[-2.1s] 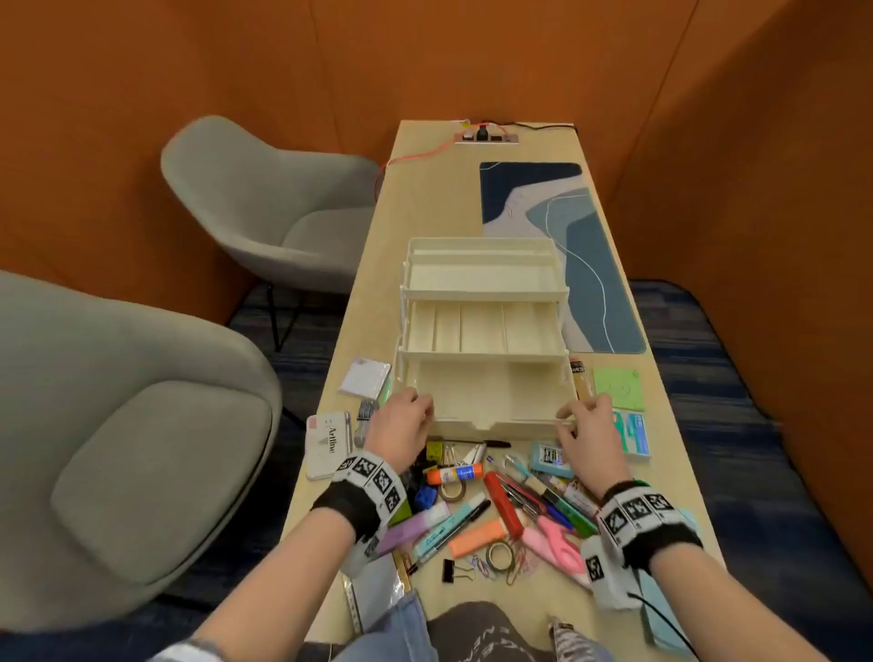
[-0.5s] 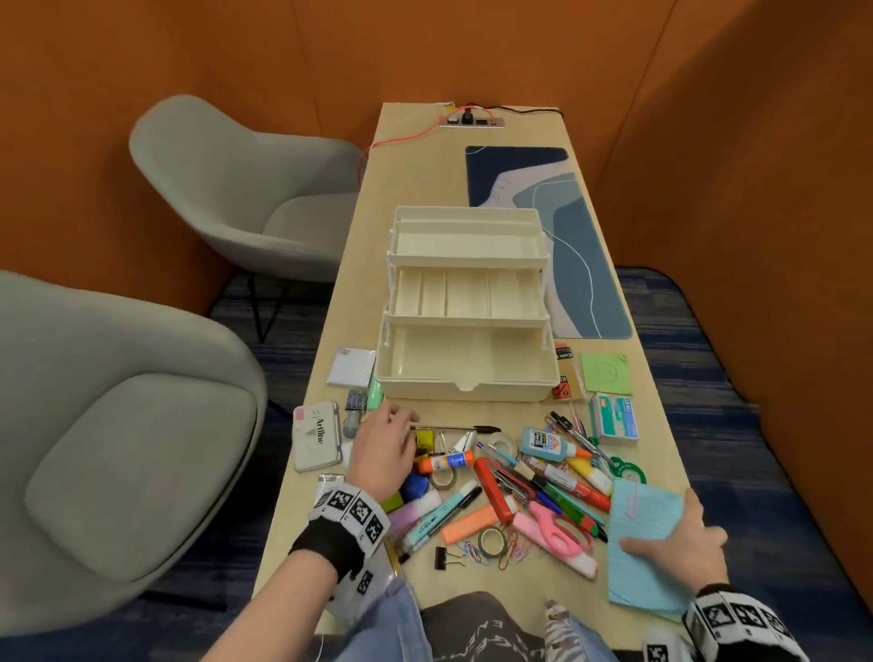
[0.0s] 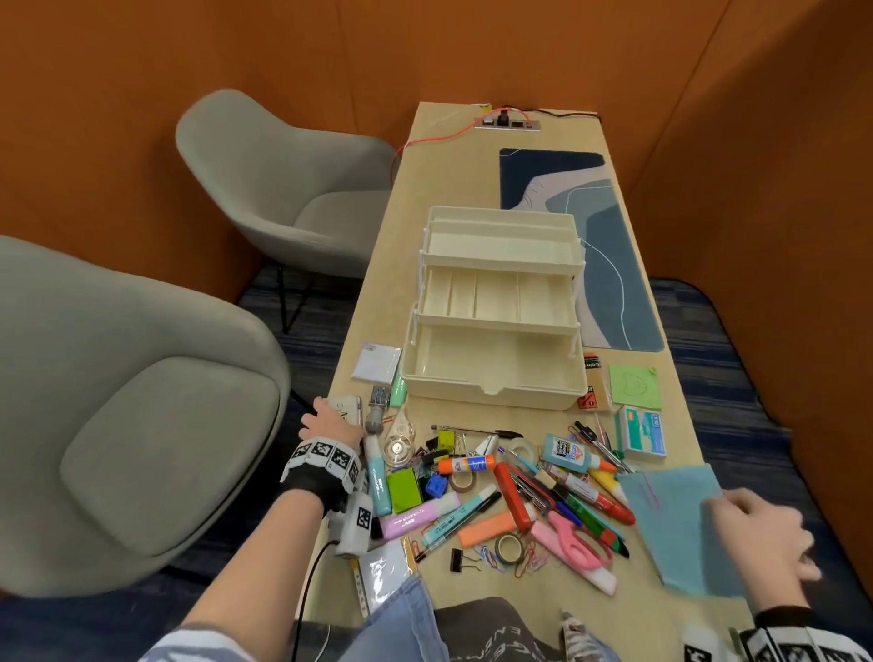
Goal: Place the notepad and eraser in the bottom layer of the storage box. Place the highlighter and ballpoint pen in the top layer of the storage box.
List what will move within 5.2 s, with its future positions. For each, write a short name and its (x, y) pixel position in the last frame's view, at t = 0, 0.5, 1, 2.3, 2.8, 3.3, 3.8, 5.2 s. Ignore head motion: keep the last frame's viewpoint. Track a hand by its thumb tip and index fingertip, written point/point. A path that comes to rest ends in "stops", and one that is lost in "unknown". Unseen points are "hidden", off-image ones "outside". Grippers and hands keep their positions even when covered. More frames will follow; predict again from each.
light blue lined notepad: (682, 528) (514, 381) (484, 350) (484, 350) (495, 344) (483, 349) (481, 347) (479, 356)
white Artline stamp pad tin: (342, 416) (342, 425) (328, 425) (471, 347) (438, 347) stops
teal and white eraser box: (642, 431) (642, 431) (642, 431) (626, 423) (601, 417) (542, 360) (525, 360) (528, 348)
green highlighter: (595, 525) (595, 525) (595, 525) (595, 525) (595, 525) hidden hidden (567, 494)
left hand: (361, 429)/(319, 405) (366, 433)/(311, 398) (344, 431)/(297, 400) (482, 364)/(460, 342) (512, 364)/(499, 354) (506, 364)/(480, 375) (501, 368)/(479, 379) (496, 464)/(499, 463)
right hand: (714, 499)/(706, 503) (547, 386)/(537, 385) (496, 365)/(490, 364) (647, 419)/(644, 415) (614, 418)/(613, 414) (542, 368)/(550, 356) (534, 371)/(530, 349) (569, 509)/(571, 495)

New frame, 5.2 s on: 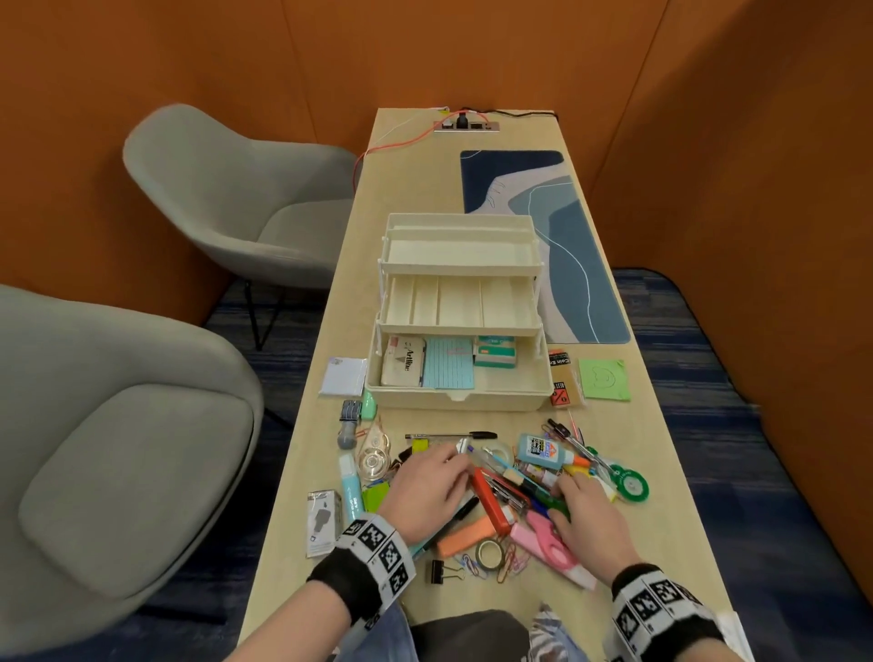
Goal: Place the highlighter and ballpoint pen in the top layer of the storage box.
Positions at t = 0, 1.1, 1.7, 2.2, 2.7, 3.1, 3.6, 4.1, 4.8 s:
green highlighter: (542, 494) (522, 351) hidden hidden hidden hidden (521, 369) stops
blue-capped ballpoint pen: (524, 483) (524, 483) (524, 483) (524, 483) (524, 483) (524, 483) (524, 483) (528, 486) (427, 434)
light blue pen and black pen bunch: hidden (539, 491) (539, 491) (539, 491) (539, 491) (539, 491) (519, 474) (529, 482) (597, 424)
left hand: (469, 471)/(473, 470) (427, 462)/(432, 457) (426, 462)/(433, 456) (431, 464)/(437, 460) (427, 468)/(434, 467) (435, 465)/(444, 458) (483, 462)/(488, 455) (493, 462)/(498, 449) (392, 446)/(395, 446)
right hand: (546, 508)/(547, 494) (525, 370)/(523, 364) (503, 358)/(497, 343) (483, 343)/(494, 355) (492, 357)/(488, 352) (505, 361)/(488, 340) (544, 489)/(542, 490) (557, 512)/(554, 491) (601, 465)/(602, 470)

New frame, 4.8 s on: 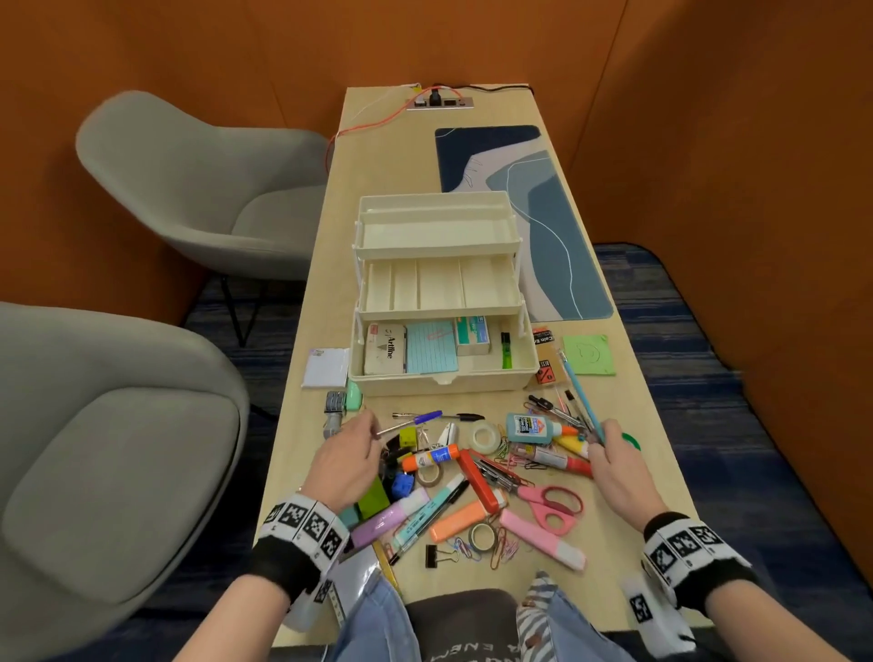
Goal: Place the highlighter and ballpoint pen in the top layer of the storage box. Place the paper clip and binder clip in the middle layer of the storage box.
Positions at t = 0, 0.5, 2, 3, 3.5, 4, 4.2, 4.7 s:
blue-capped ballpoint pen: (411, 422) (449, 407) (421, 202) (410, 206) stops
black-capped clear ballpoint pen: (441, 416) (448, 417) (421, 208) (390, 212) hidden hidden hidden hidden
light blue pen and black pen bunch: (582, 400) (550, 403) (485, 166) (415, 203) hidden hidden hidden hidden
left hand: (378, 435)/(381, 435) (424, 415)/(424, 403) (381, 201)/(396, 201) (330, 298)/(334, 274) (355, 344)/(367, 330) (373, 459)/(382, 462) (382, 453)/(390, 454) (365, 454)/(373, 454)
right hand: (588, 441)/(589, 445) (559, 439)/(555, 450) (523, 189)/(513, 182) (436, 196)/(407, 200) (425, 264)/(405, 258) (502, 463)/(485, 468) (454, 430)/(434, 422) (431, 439)/(441, 438)

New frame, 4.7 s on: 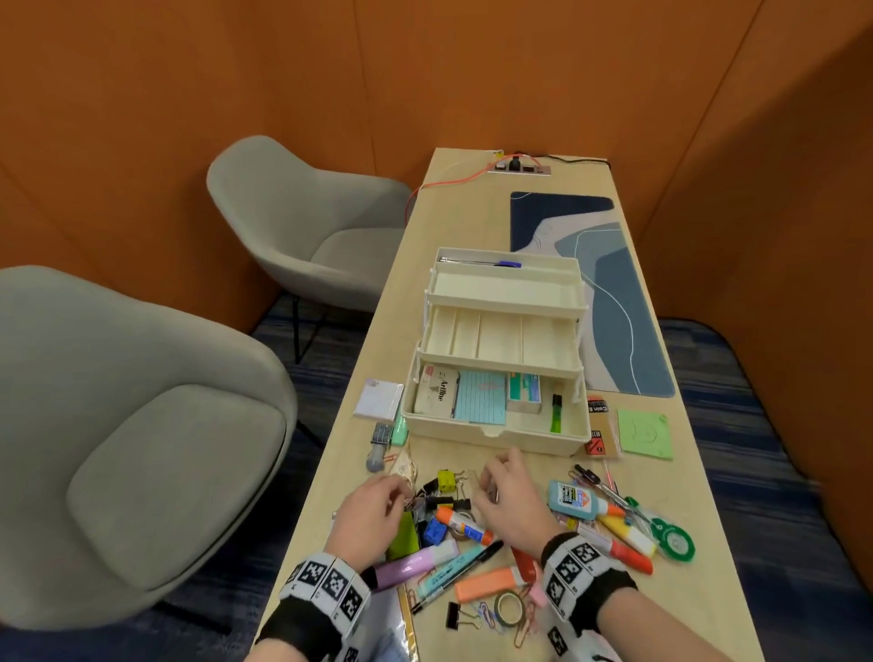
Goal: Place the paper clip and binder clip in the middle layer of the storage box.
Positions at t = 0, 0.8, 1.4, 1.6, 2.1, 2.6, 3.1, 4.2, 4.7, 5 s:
small white and metal staple remover: (488, 489) (502, 338) (503, 328) stops
clear tape roll: (527, 498) (527, 498) (527, 498) (527, 498) (527, 498) (524, 502) (549, 348) (540, 330) stops
orange glue stick: (464, 525) (464, 525) (464, 525) (464, 525) (464, 525) (464, 525) (464, 525) (513, 486) stops
left hand: (405, 492)/(412, 494) (399, 493)/(408, 492) (416, 469)/(428, 469) (458, 402)/(469, 397) (461, 467)/(471, 470) (401, 492)/(411, 496) (387, 501)/(394, 501) (425, 498)/(435, 478) (417, 468)/(421, 453) (435, 459)/(437, 443)
right hand: (471, 490)/(481, 491) (490, 361)/(497, 363) (488, 342)/(493, 337) (494, 373)/(491, 375) (562, 553)/(554, 537) (528, 519)/(530, 510) (556, 348)/(557, 355) (517, 488)/(516, 462) (453, 496)/(451, 463) (471, 494)/(463, 473)

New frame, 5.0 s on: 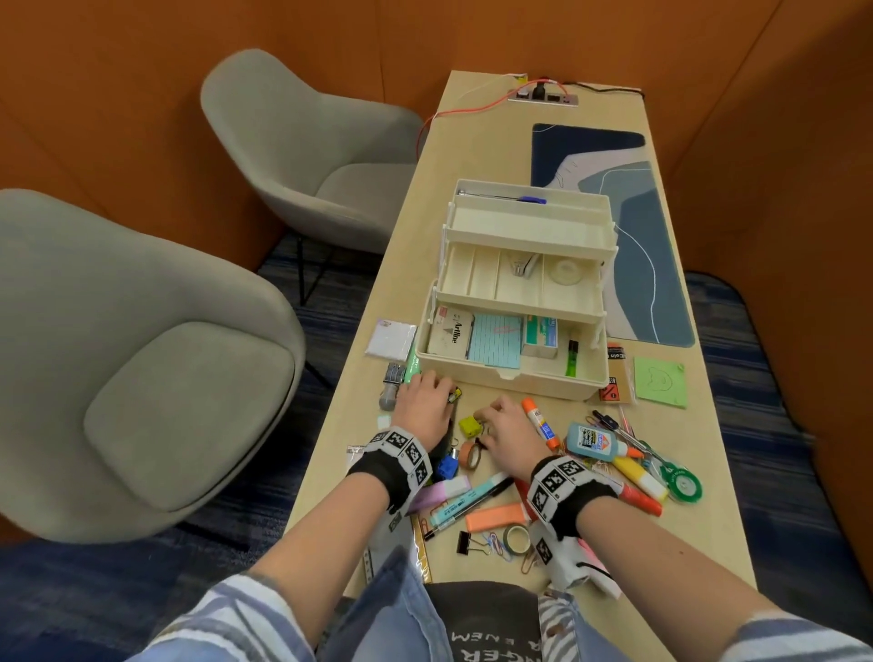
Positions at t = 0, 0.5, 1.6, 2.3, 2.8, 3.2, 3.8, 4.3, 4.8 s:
small brown tape roll: (471, 455) hidden (463, 447) (476, 454) (504, 430) stops
yellow binder clip: (469, 426) (495, 429) hidden hidden hidden hidden hidden hidden hidden
blue pencil sharpener: (446, 467) (446, 467) (446, 467) (446, 467) (456, 467) (478, 465) stops
left hand: (448, 399)/(451, 384) (492, 436)/(487, 413) (437, 430)/(453, 414) (399, 415)/(417, 420) (450, 447)/(441, 443) (426, 431)/(426, 413) (428, 435)/(432, 413) (442, 418)/(431, 411) (440, 445)/(432, 421)
right hand: (484, 433)/(475, 413) (506, 435)/(506, 428) (506, 430)/(492, 416) (483, 434)/(473, 443) (470, 455)/(462, 440) (493, 460)/(473, 443) (491, 458)/(487, 443) (504, 427)/(516, 442) (456, 442)/(473, 460)

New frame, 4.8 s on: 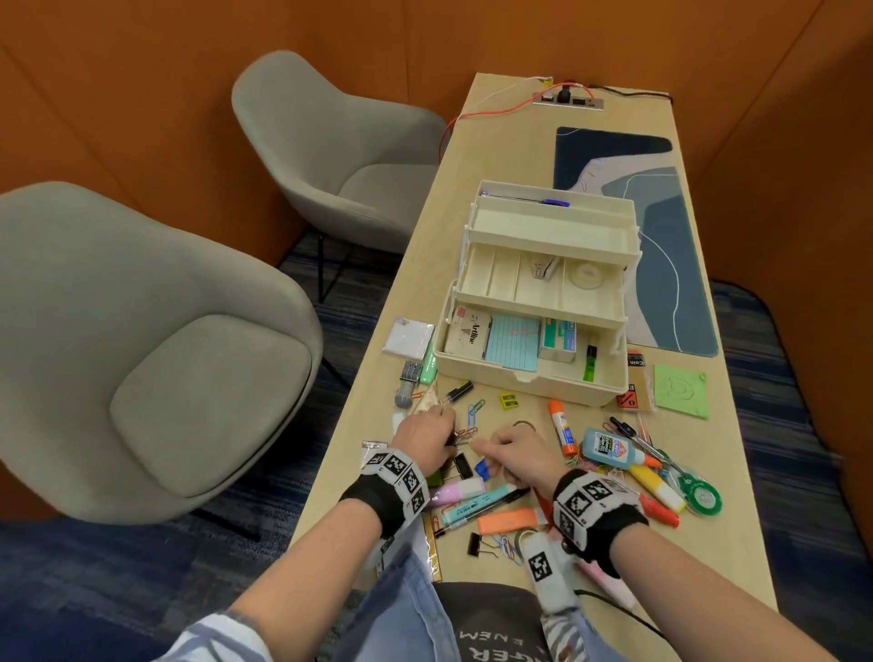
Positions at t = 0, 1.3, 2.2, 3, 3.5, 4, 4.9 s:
black binder clips: (462, 465) (472, 437) (526, 347) (492, 270) (488, 260) (478, 269) (478, 269)
left hand: (454, 444)/(447, 421) (459, 407)/(459, 400) (472, 279)/(473, 284) (459, 269)/(467, 258) (453, 270)/(461, 252) (469, 286)/(477, 264) (465, 476)/(475, 463)
right hand: (471, 441)/(487, 460) (489, 447)/(482, 440) (522, 350)/(524, 355) (491, 263)/(487, 271) (489, 249)/(483, 246) (504, 263)/(497, 251) (497, 587)/(475, 566)

